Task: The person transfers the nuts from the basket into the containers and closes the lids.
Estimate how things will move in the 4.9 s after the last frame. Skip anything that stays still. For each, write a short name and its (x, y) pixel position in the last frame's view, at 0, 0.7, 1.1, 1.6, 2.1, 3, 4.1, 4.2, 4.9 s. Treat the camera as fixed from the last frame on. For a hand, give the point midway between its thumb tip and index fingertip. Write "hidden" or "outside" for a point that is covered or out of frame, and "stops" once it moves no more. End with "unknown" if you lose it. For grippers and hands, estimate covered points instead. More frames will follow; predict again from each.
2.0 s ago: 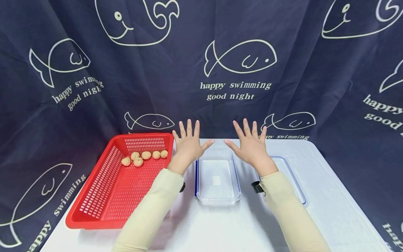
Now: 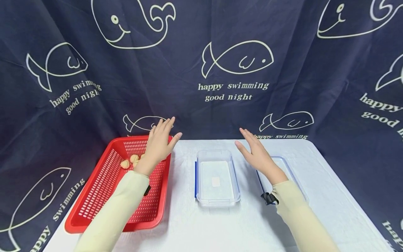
tan walnut: (125, 165) (125, 165) (125, 165) (125, 165) (125, 165) (125, 165) (126, 164) (127, 163) (126, 156)
left hand: (181, 126) (158, 125) (145, 126) (130, 131) (121, 143) (126, 157) (130, 163) (131, 163) (129, 155)
right hand: (242, 136) (244, 145) (242, 153) (239, 161) (238, 164) stops

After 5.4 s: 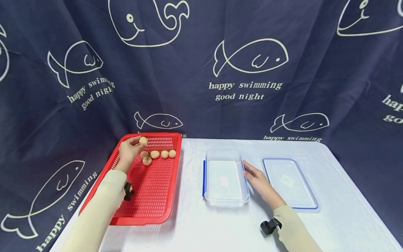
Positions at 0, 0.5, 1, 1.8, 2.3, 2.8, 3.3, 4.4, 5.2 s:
tan walnut: (144, 141) (157, 131) (175, 122) (210, 127) (223, 140) (230, 151) (230, 162) (231, 172) (231, 175)
left hand: (146, 141) (160, 131) (179, 122) (213, 127) (228, 140) (235, 151) (235, 163) (236, 172) (225, 139)

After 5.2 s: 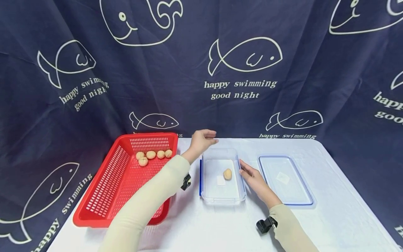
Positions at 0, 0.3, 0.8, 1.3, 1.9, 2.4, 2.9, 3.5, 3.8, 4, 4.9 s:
left hand: (221, 138) (205, 125) (179, 122) (160, 130) (142, 142) (139, 152) (142, 158) (149, 161) (150, 162) (150, 162) (150, 158)

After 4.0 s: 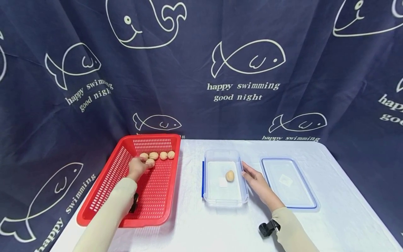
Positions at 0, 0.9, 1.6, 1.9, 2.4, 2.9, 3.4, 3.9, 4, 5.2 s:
tan walnut: (150, 163) (150, 159) (154, 147) (158, 141) (169, 132) (184, 132) (205, 138) (226, 159) (228, 163) (236, 191)
left hand: (153, 163) (153, 159) (157, 146) (161, 141) (171, 132) (188, 131) (209, 138) (230, 159) (231, 163) (241, 192)

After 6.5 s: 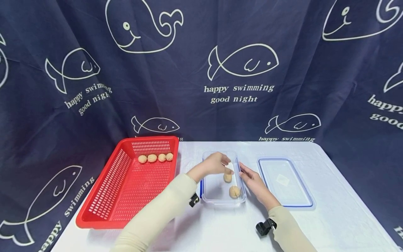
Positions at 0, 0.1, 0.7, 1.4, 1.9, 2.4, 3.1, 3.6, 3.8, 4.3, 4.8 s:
tan walnut: (142, 159) (142, 159) (142, 159) (142, 159) (142, 159) (142, 159) (143, 159) (142, 157) (142, 154) (148, 149) (154, 141)
left hand: (235, 168) (231, 158) (198, 129) (159, 133) (146, 144) (143, 156) (144, 160) (143, 157) (144, 155) (150, 149) (156, 141)

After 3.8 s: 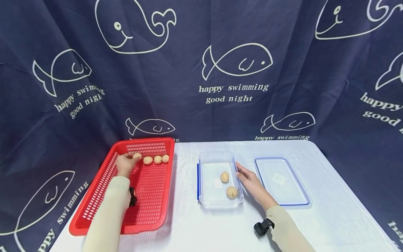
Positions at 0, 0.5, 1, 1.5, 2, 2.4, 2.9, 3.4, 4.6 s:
tan walnut: (137, 157) (143, 151) (149, 143) (159, 136) (176, 132) (191, 135) (208, 149) (223, 166) (225, 181)
left hand: (139, 157) (145, 151) (151, 143) (162, 135) (179, 131) (195, 136) (212, 150) (228, 166) (230, 182)

